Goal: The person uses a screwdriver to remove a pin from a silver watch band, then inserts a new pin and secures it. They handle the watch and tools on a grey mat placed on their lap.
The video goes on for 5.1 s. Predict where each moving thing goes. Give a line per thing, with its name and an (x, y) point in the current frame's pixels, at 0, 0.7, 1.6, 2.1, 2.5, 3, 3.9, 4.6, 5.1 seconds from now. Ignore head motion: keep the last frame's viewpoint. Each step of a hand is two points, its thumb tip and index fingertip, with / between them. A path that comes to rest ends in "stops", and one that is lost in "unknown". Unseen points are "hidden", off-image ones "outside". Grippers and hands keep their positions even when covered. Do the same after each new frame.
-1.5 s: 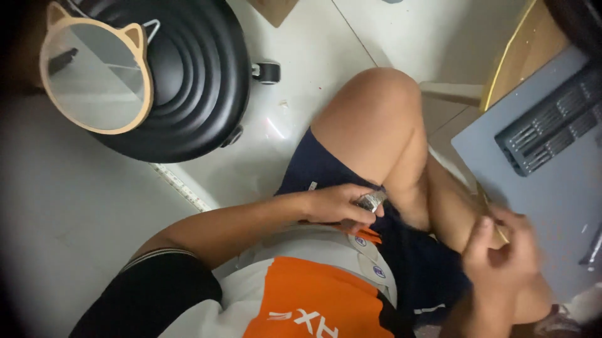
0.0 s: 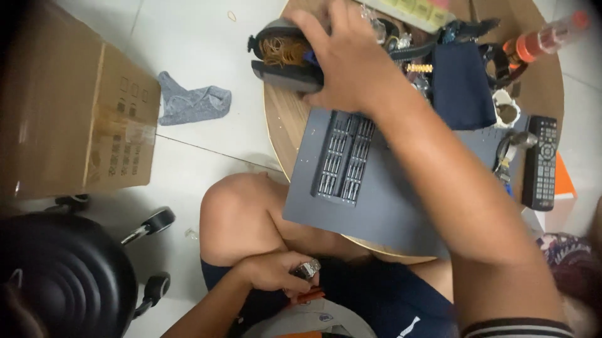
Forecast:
grey zippered tool case: (293, 58) outside (361, 51) stops
dark navy cloth: (463, 84) hidden (501, 79) outside (541, 100) (528, 122) stops
black watch with blue dial: (455, 33) (455, 33) (455, 33) (455, 33) (455, 33) (451, 22) (460, 20) (470, 30) (456, 12)
flat metal tweezers: hidden hidden outside outside outside outside outside (500, 48) (481, 24)
right hand: (311, 92)/(291, 13) (319, 14)/(348, 43) (472, 120)/(474, 74) outside (503, 124)/(510, 104) (470, 34)/(470, 38) (490, 39)/(485, 27) (464, 59)/(467, 49) (463, 51)/(480, 27)

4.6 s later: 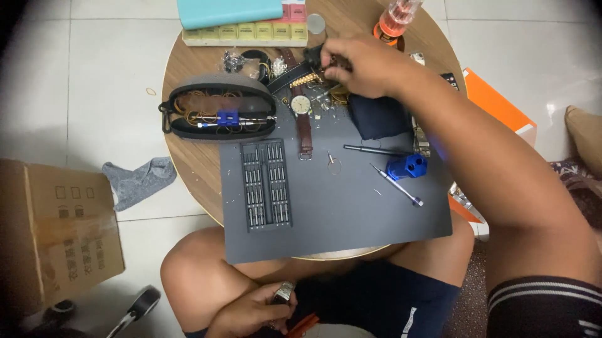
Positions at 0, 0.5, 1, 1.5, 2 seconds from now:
silver metal-band watch: (283, 293) (284, 292) (284, 291) (328, 279) (344, 242)
black watch with blue dial: (315, 57) (310, 45) (322, 48) (322, 48) hidden
flat metal tweezers: (339, 62) (331, 46) (372, 38) (452, 251) (401, 252)
left hand: (289, 309)/(292, 308) (288, 309)/(293, 306) (285, 304)/(295, 300) (325, 287)/(350, 283) (338, 223)/(367, 223)
right hand: (332, 75)/(331, 67) (341, 66)/(343, 44) (380, 51)/(385, 32) (430, 250)/(438, 232) (398, 250)/(396, 236)

